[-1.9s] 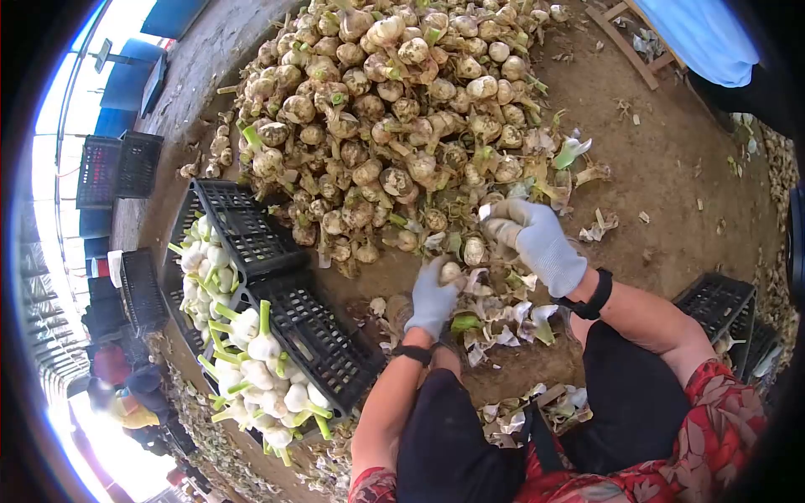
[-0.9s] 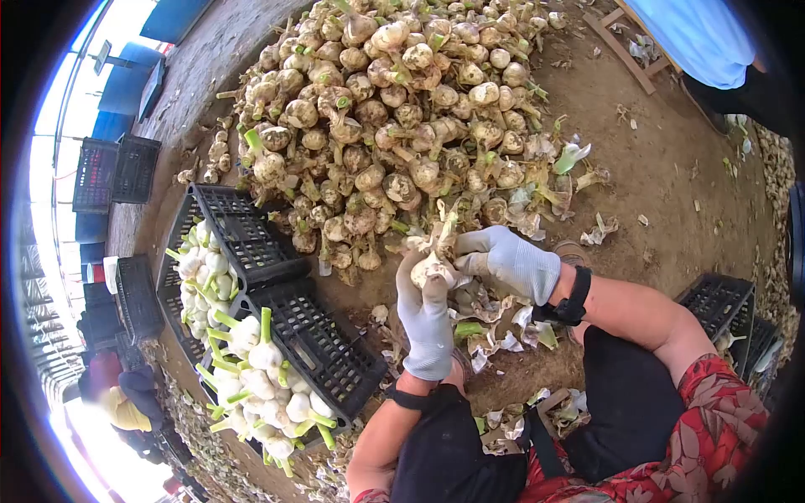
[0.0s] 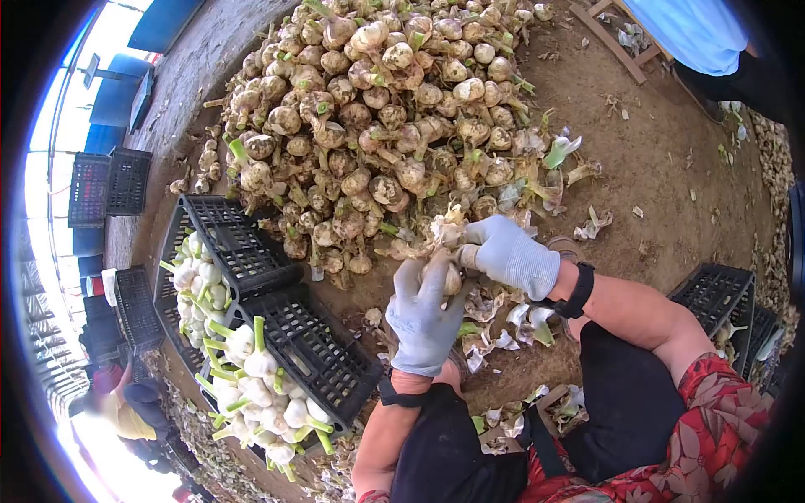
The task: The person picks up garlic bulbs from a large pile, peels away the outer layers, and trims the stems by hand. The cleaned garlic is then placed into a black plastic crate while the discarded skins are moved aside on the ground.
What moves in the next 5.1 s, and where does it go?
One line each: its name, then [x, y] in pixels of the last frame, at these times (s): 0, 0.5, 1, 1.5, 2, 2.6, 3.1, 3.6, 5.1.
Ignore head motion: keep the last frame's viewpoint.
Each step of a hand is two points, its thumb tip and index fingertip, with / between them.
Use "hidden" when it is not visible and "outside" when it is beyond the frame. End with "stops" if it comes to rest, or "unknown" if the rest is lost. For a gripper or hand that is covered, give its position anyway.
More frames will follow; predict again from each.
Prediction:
garlic bulb with green stem: [449, 277] [436, 269] [430, 264] [446, 299] [442, 285] [445, 283] [477, 316] [453, 242] [456, 309]
left hand: [462, 287]/[443, 256] [414, 263]/[434, 249] [394, 255]/[424, 245] [411, 269]/[463, 287] [407, 254]/[444, 267] [408, 254]/[450, 270] [455, 266]/[495, 289] [487, 298]/[488, 299] [468, 281]/[434, 248]
right hand: [454, 256]/[459, 257] [461, 258]/[463, 255] [454, 286]/[446, 268] [494, 202]/[477, 214] [455, 303]/[464, 260] [467, 284]/[465, 263] [470, 265]/[453, 248] [469, 234]/[467, 222] [448, 255]/[449, 238]

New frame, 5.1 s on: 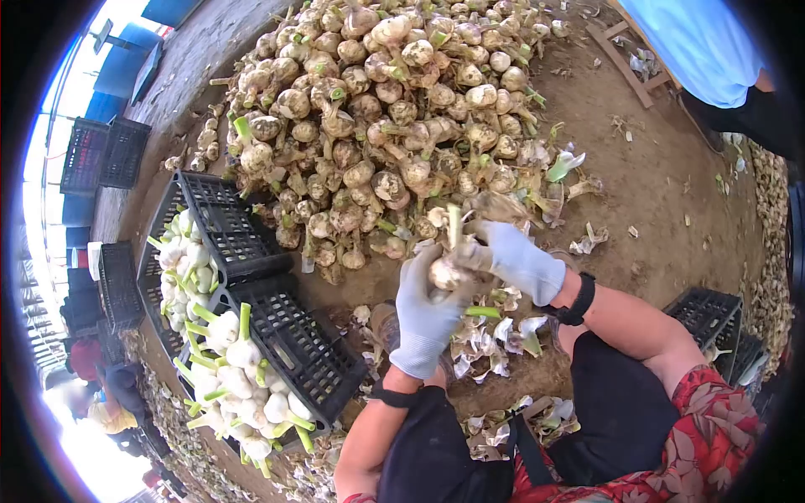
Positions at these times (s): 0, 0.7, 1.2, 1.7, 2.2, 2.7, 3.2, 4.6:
garlic bulb with green stem: [455, 311] [438, 324] [438, 319] [436, 332] [439, 328] [440, 326] [448, 342] [154, 294]
garlic bulb with short green stem: [447, 270] [437, 282] [422, 262] [443, 284] [444, 278] [448, 282] [470, 305] [172, 272]
left hand: [469, 284]/[437, 247] [414, 280]/[443, 265] [431, 267]/[410, 245] [428, 295]/[443, 262] [438, 288]/[447, 268] [438, 283]/[449, 270] [456, 310]/[447, 255] [147, 288]/[155, 266]
right hand: [451, 255]/[452, 239] [455, 268]/[442, 250] [450, 270]/[449, 253] [503, 237]/[498, 225] [462, 285]/[460, 261] [473, 276]/[468, 266] [477, 279]/[466, 267] [476, 300]/[475, 282]

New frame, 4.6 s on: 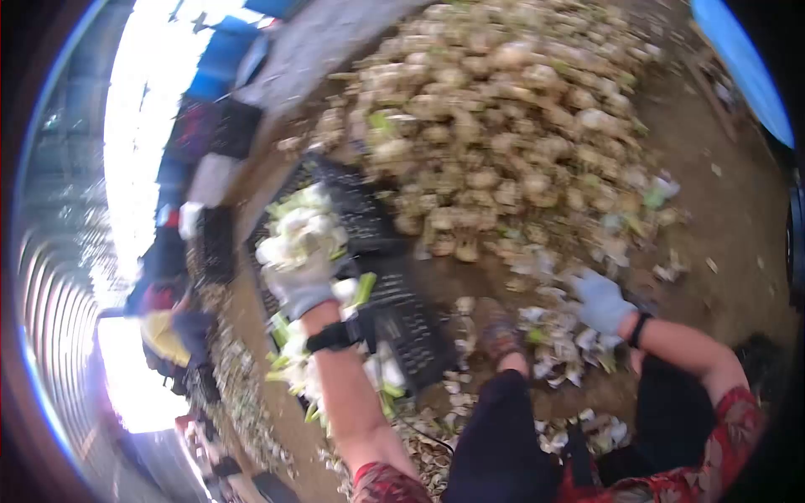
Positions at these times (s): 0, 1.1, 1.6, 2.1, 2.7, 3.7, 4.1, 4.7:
garlic bulb with long stem: hidden [540, 254] [550, 269] [548, 268] [547, 272] [569, 305] [558, 279] [554, 275]
left hand: [278, 245]/[288, 228] [544, 268]/[534, 236] [565, 284]/[547, 252] [565, 277]/[545, 252] [542, 267]/[549, 247] [562, 290]/[569, 283] [549, 264]/[552, 264] [535, 255]/[557, 264]
right hand: [570, 305]/[572, 288] [561, 308]/[556, 308] [556, 255]/[551, 260] [566, 262]/[551, 260] [569, 267]/[562, 256] [593, 232]/[588, 235] [572, 282]/[566, 264] [574, 270]/[567, 261]

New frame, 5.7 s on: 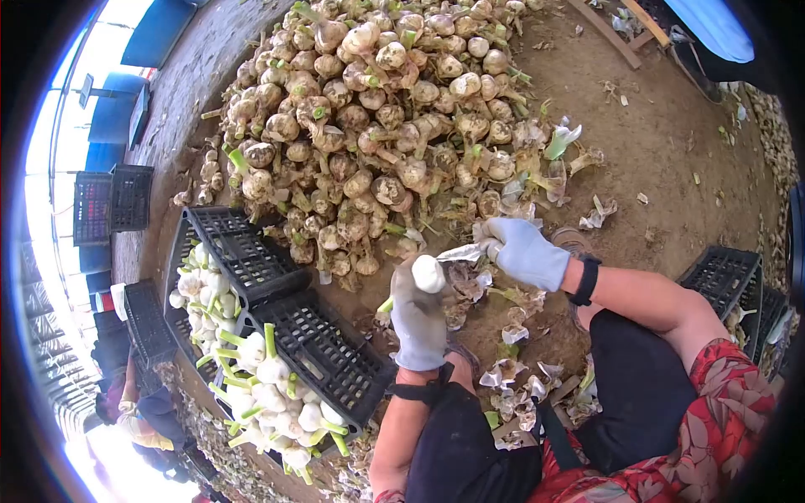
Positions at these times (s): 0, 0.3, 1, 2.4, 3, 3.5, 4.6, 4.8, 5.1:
garlic bulb with long stem: [428, 274] [394, 278] [456, 300] [443, 310] [443, 323] [459, 328] [451, 316] [445, 317] [444, 323]
large garlic bulb: [491, 202] [491, 202] [495, 196] [437, 271] [451, 284] [469, 289] [451, 283] [441, 282] [445, 288]
left hand: [393, 270]/[419, 256] [365, 277]/[394, 266] [455, 267]/[455, 258] [402, 265]/[452, 258] [430, 301]/[456, 267] [449, 297]/[470, 276] [425, 284]/[442, 251] [411, 284]/[448, 263] [406, 276]/[438, 267]
right hand: [487, 247]/[482, 245] [510, 404]/[483, 399] [495, 211]/[495, 194] [464, 256]/[458, 244] [480, 196]/[468, 204] [475, 290]/[470, 265] [485, 232]/[480, 223] [494, 234]/[483, 219] [471, 265]/[452, 255]

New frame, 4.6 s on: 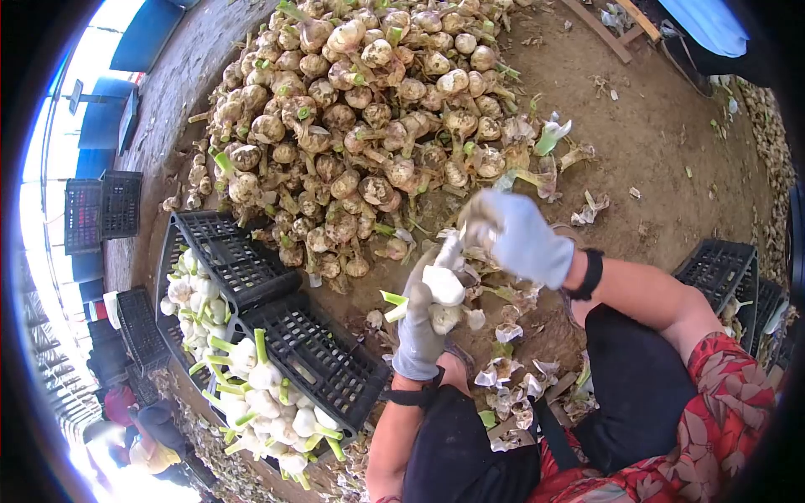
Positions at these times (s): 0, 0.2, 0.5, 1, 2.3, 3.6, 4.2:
garlic bulb with long stem: [443, 317] [436, 318] [436, 324] [421, 325] [405, 319] hidden hidden
large garlic bulb: [441, 284] [431, 283] [434, 290] [414, 288] [389, 285] hidden hidden
small garlic bulb: [395, 249] [395, 249] [395, 249] [395, 249] [395, 249] [390, 238] [439, 274]
left hand: [415, 285]/[431, 251] [400, 286]/[438, 262] [396, 277]/[428, 267] [382, 276]/[418, 269] [367, 292]/[396, 276] [399, 241]/[386, 232] [446, 279]/[426, 259]
right hand: [475, 231]/[470, 221] [484, 232]/[473, 217] [462, 265]/[442, 255] [457, 281]/[432, 253] [448, 312]/[429, 282] [464, 309]/[462, 295] [445, 256]/[437, 254]

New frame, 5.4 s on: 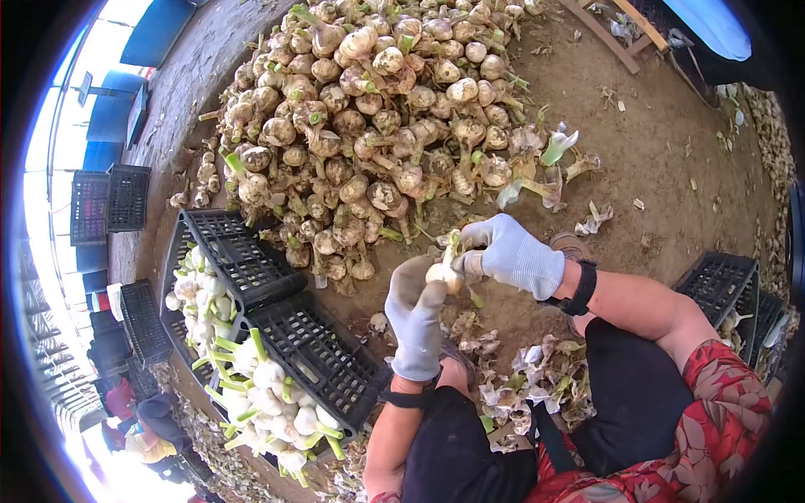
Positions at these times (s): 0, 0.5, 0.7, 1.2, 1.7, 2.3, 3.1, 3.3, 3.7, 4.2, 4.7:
small garlic bulb: [444, 278] [440, 268] [434, 273] [433, 266] [436, 260] [433, 264] [494, 295] [480, 284] [478, 276] [479, 251] [475, 255]
left hand: [440, 282]/[424, 262] [414, 260]/[443, 253] [404, 259]/[442, 252] [418, 276]/[428, 251] [423, 270]/[435, 246] [415, 274]/[427, 246] [496, 301]/[479, 252] [488, 289]/[463, 248] [457, 268]/[459, 268] [456, 277]/[438, 264] [413, 274]/[401, 269]
right hand: [459, 265]/[452, 263] [466, 254]/[461, 251] [465, 266]/[455, 259] [469, 257]/[450, 252] [458, 265]/[451, 257] [453, 265]/[447, 231] [459, 247]/[452, 234] [474, 247]/[462, 222] [478, 293]/[469, 257] [486, 258]/[471, 234] [486, 259]/[465, 242]

